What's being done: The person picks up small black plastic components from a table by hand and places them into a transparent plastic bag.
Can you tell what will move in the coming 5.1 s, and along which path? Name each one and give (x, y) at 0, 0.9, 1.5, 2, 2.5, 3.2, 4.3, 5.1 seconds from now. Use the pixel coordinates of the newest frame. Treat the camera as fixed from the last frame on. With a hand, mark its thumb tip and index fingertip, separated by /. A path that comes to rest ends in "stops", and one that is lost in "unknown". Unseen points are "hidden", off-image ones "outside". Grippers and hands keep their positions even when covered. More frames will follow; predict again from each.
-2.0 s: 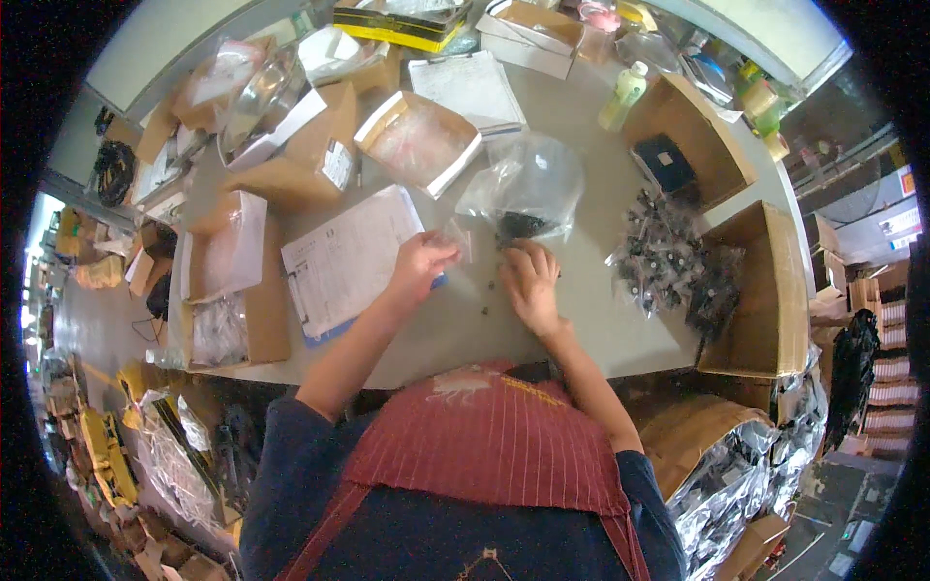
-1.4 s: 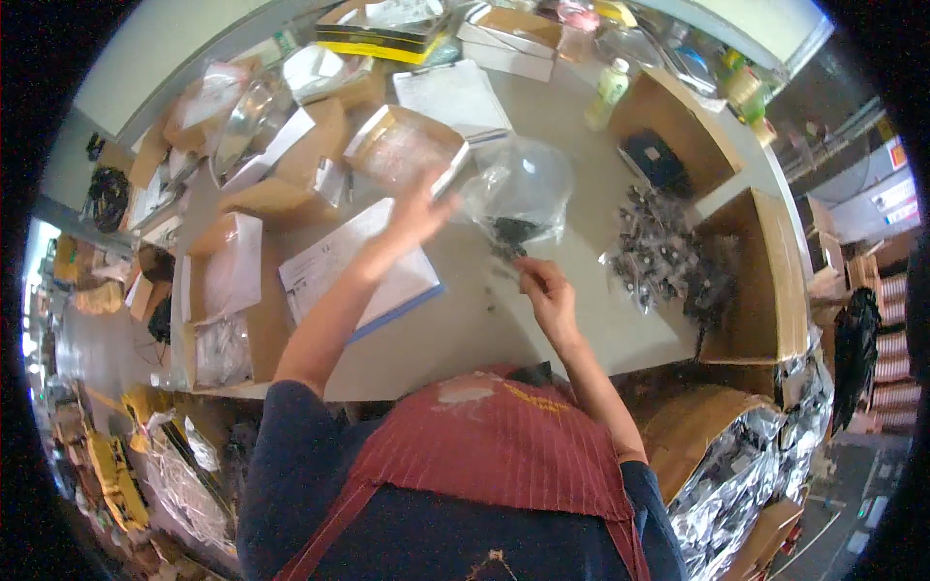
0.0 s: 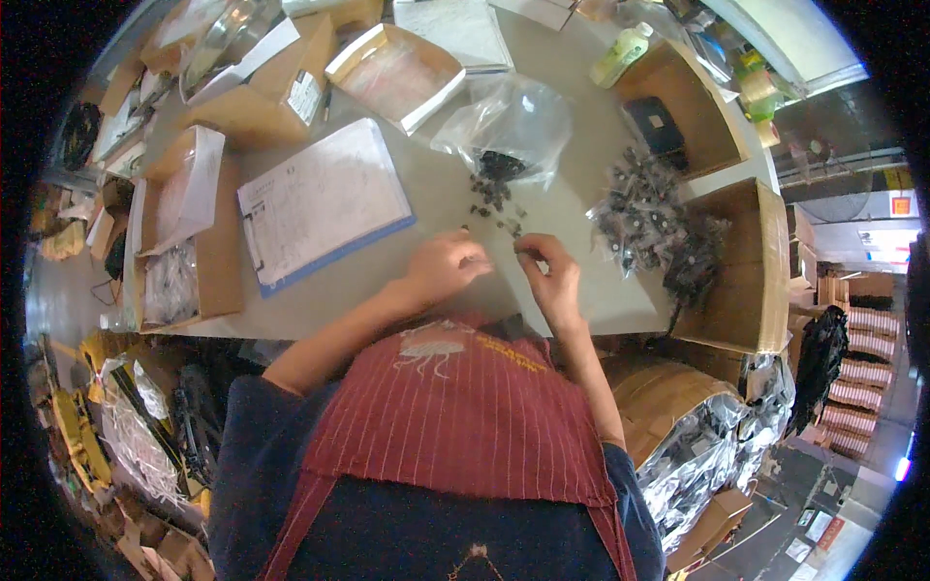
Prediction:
small clear plastic bag: (480, 272) (482, 272) (484, 271) (482, 268) (473, 264) (471, 263) (476, 265) (511, 223)
left hand: (491, 269)/(474, 262) (492, 279)/(485, 264) (492, 278)/(485, 265) (486, 277)/(483, 260) (483, 274)/(478, 259) (481, 278)/(475, 260) (466, 260)/(467, 255) (511, 202)/(511, 200)
right hand: (528, 256)/(525, 244) (521, 241)/(525, 226) (518, 254)/(525, 249) (508, 223)/(515, 214) (492, 258)/(489, 243) (494, 253)/(490, 242) (492, 263)/(493, 255) (528, 226)/(527, 240)

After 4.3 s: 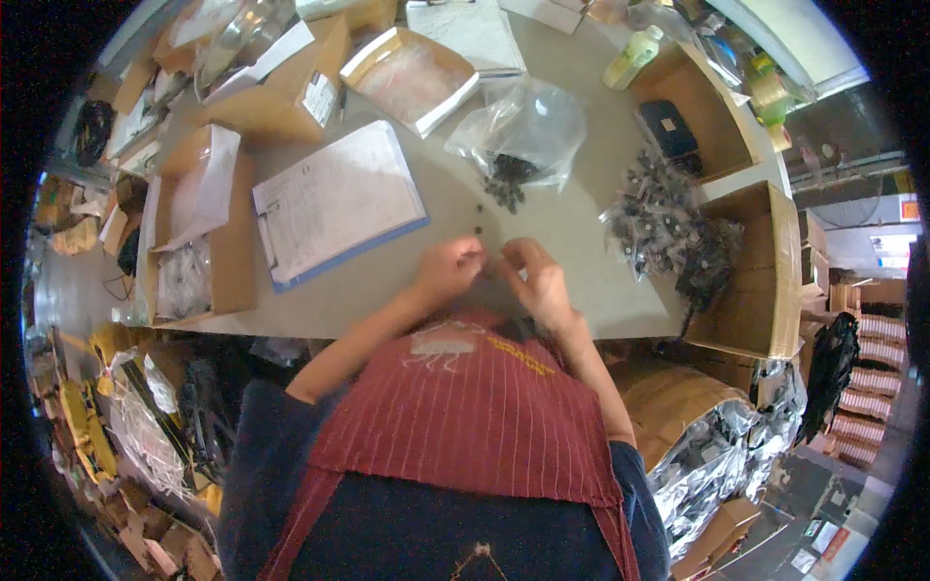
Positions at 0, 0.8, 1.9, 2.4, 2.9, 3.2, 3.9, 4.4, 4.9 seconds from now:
small clear plastic bag: (490, 267) (525, 225) hidden hidden hidden hidden hidden hidden hidden
small clear plastic bag: hidden hidden (477, 158) (463, 253) (466, 267) (472, 273) (478, 266) stops
bunch of small black plastic components: (504, 193) (504, 193) (504, 193) (504, 193) (501, 196) (502, 214) stops
left hand: (480, 262)/(481, 257) (525, 204)/(525, 202) (466, 145)/(473, 116) (458, 241)/(460, 242) (467, 251)/(470, 248) (472, 256)/(466, 259) (491, 271)/(476, 261) (495, 275)/(484, 266) (492, 275)/(485, 264)
right hand: (505, 265)/(507, 257) (541, 228)/(541, 243) (530, 224)/(555, 193) (492, 250)/(491, 233) (506, 236)/(499, 205) (523, 255)/(513, 223) (538, 248)/(528, 220) (537, 258)/(537, 236) (529, 264)/(523, 247)

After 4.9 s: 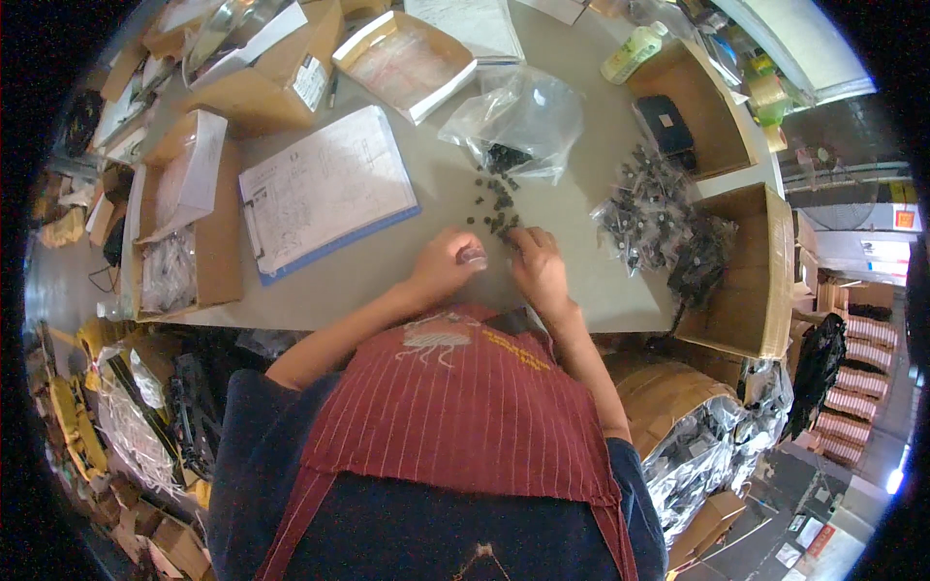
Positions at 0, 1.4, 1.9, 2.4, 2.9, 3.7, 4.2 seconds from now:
right hand: (521, 256)/(516, 238) (523, 237)/(521, 226) (517, 241)/(513, 224) (516, 245)/(514, 232) (524, 224)/(520, 210) (491, 264)/(483, 249) (494, 271)/(479, 256)

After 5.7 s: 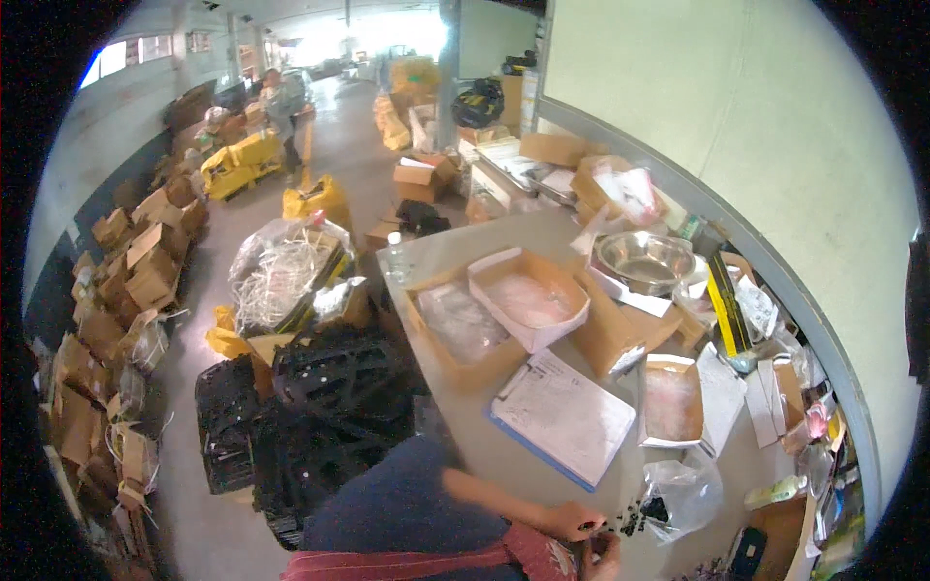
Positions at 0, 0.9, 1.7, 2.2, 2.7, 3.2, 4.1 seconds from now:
small clear plastic bag: hidden hidden (672, 417) (578, 524) (573, 522) (568, 531) (578, 544)
left hand: (593, 532)/(593, 528) (648, 448)/(652, 444) (665, 417)/(665, 417) (581, 518)/(582, 518) (582, 519)/(575, 514) (571, 534)/(569, 527) (576, 551)/(588, 543)
right hand: (594, 535)/(602, 529) (650, 580)/(653, 580) (631, 546)/(637, 542) (601, 529)/(606, 523) (604, 553)/(619, 532) (605, 573)/(625, 556) (599, 559)/(608, 551)

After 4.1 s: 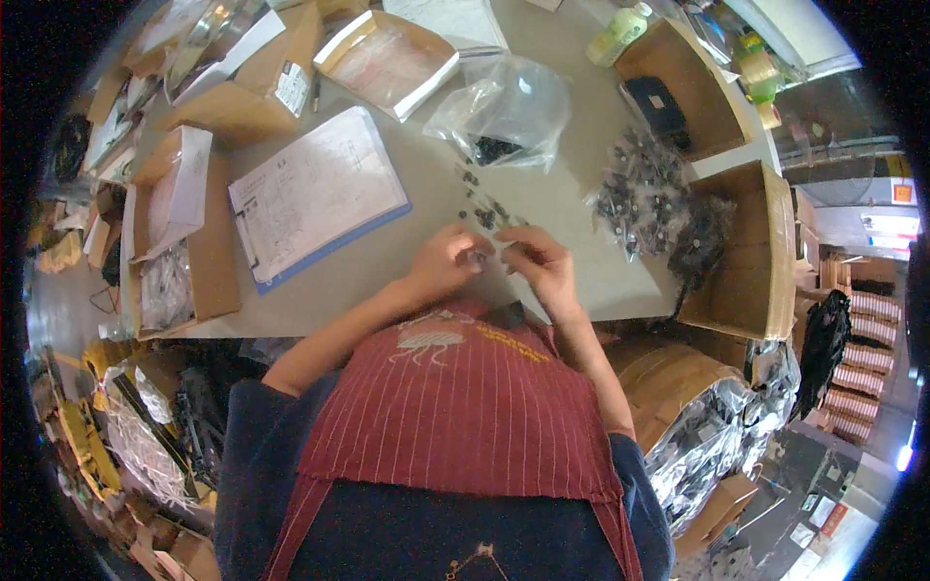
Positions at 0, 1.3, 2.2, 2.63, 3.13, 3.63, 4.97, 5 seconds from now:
small clear plastic bag: (477, 259) (476, 254) (477, 255) (473, 253) (477, 257) (477, 265) (634, 268) (634, 268)
left hand: (483, 267)/(484, 247) (485, 267)/(483, 248) (484, 267)/(483, 248) (479, 265)/(477, 244) (481, 268)/(486, 241) (470, 252)/(466, 250) (423, 65)/(409, 60) (412, 60)/(400, 57)
right hand: (508, 255)/(505, 240) (507, 233)/(506, 216) (509, 230)/(509, 218) (507, 229)/(504, 218) (500, 264)/(493, 253) (490, 254)/(489, 244) (543, 254)/(540, 250) (546, 248)/(545, 240)

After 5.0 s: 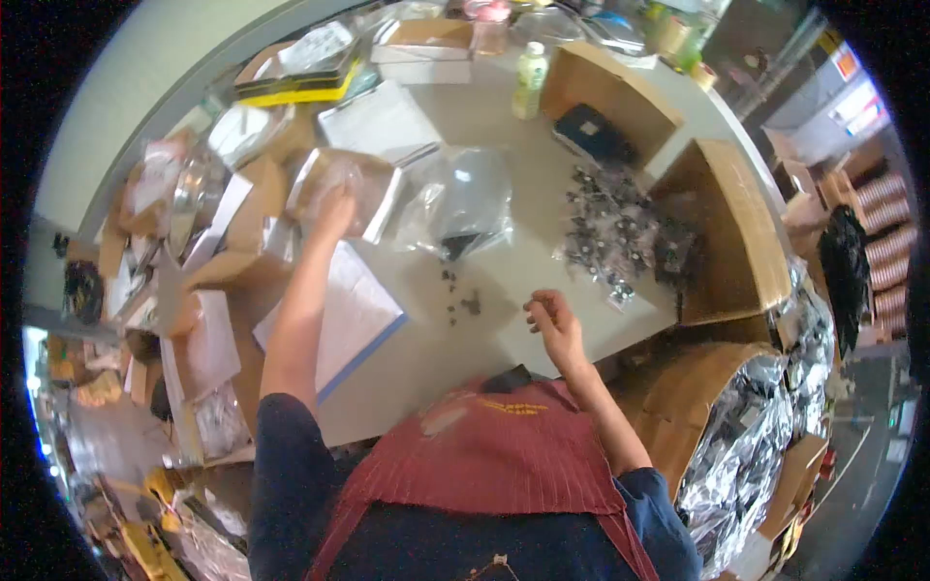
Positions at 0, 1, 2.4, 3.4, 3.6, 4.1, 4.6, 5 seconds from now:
small clear plastic bag: hidden hidden (433, 344) (470, 346) stops
left hand: (359, 188)/(350, 186) (361, 196)/(349, 201) (430, 333)/(431, 328) (477, 349)/(468, 340) (477, 348)/(467, 335) (480, 349)/(472, 333) (480, 349)/(473, 334) (475, 351)/(466, 338)
right hand: (527, 311)/(526, 304) (463, 251)/(461, 255) (507, 323)/(482, 306) (488, 335)/(479, 327) (486, 337)/(476, 328) (498, 316)/(490, 302) (479, 331)/(470, 321) (476, 323)/(468, 312)

